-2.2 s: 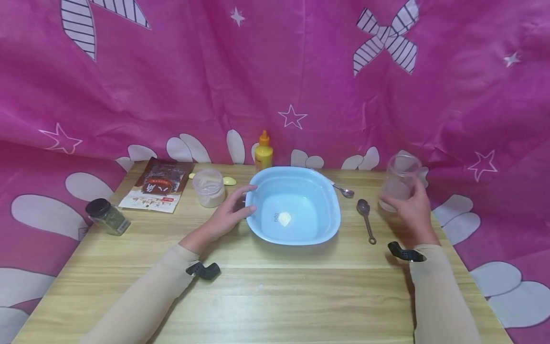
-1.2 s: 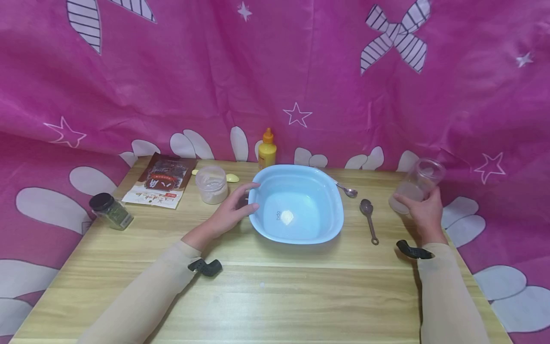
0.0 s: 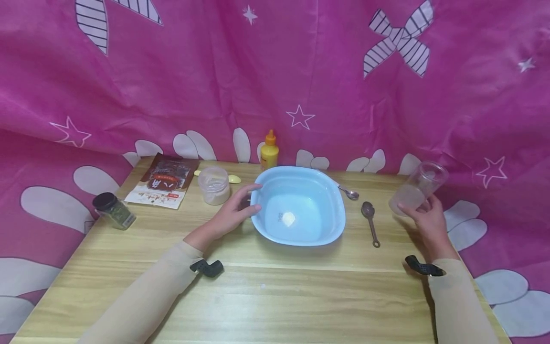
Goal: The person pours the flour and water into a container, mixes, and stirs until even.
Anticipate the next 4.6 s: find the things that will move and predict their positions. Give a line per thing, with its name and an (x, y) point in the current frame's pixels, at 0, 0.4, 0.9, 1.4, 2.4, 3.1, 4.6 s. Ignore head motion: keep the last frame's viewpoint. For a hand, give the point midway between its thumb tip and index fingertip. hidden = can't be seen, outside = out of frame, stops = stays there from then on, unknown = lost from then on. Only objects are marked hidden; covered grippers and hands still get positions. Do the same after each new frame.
brown plastic spoon: (370, 222) (370, 222) (370, 222) (370, 222) (370, 221) (368, 219) (379, 214)
right hand: (409, 196) (407, 206) (392, 215) (370, 225) (367, 234) (370, 232) (385, 213)

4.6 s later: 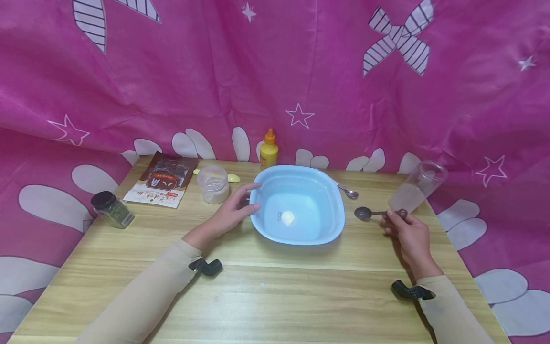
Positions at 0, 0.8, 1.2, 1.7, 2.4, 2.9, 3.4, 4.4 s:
brown plastic spoon: (378, 213) (381, 215) (383, 208) (368, 191) (332, 191) (318, 198) (315, 199) (315, 201)
right hand: (384, 212) (389, 208) (391, 200) (376, 183) (333, 182) (315, 190) (309, 192) (309, 198)

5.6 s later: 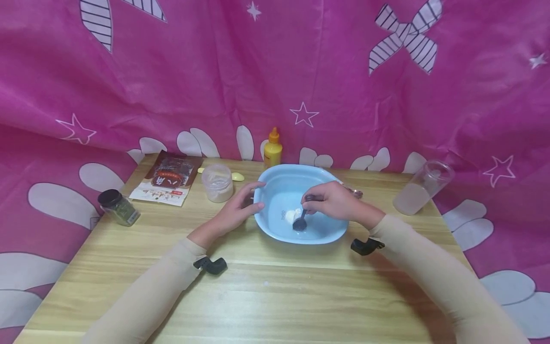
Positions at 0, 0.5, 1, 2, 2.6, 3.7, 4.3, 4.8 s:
brown plastic spoon: (304, 211) (307, 193) (302, 204) (291, 200) (298, 196) (304, 213) (308, 195) (308, 191)
right hand: (299, 206) (301, 190) (294, 199) (286, 198) (292, 195) (297, 207) (299, 194) (301, 189)

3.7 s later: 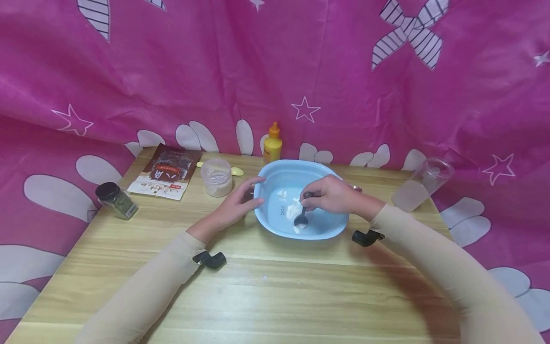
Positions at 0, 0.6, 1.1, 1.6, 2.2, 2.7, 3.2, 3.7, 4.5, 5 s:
brown plastic spoon: (304, 209) (308, 191) (308, 187) (301, 202) (303, 198) (300, 205) (302, 202) (296, 197) (296, 206) (304, 190)
right hand: (297, 203) (299, 190) (302, 185) (298, 198) (300, 193) (295, 201) (296, 197) (293, 194) (292, 201) (298, 187)

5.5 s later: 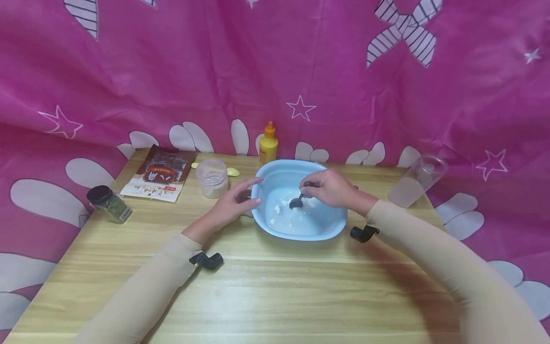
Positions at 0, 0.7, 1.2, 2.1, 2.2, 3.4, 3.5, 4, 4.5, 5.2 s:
right hand: (296, 193) (302, 190) (301, 183) (296, 189) (295, 190) (298, 188) (299, 185) (301, 184) (302, 185) (301, 189)

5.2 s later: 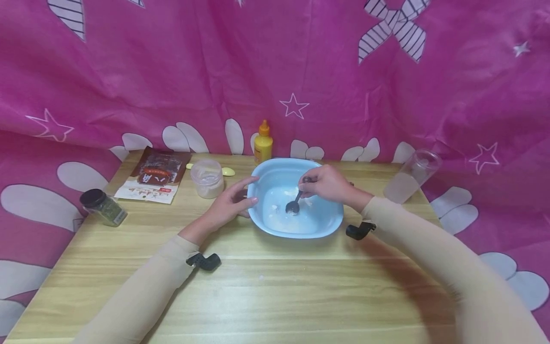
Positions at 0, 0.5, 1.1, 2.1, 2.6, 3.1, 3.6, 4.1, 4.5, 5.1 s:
brown plastic spoon: (299, 196) (299, 193) (315, 186) (297, 192) (292, 188) (288, 193) (279, 196) (285, 178) (288, 188) (280, 181)
right hand: (295, 188) (296, 185) (306, 182) (290, 186) (287, 180) (283, 186) (273, 189) (279, 173) (279, 184) (273, 176)

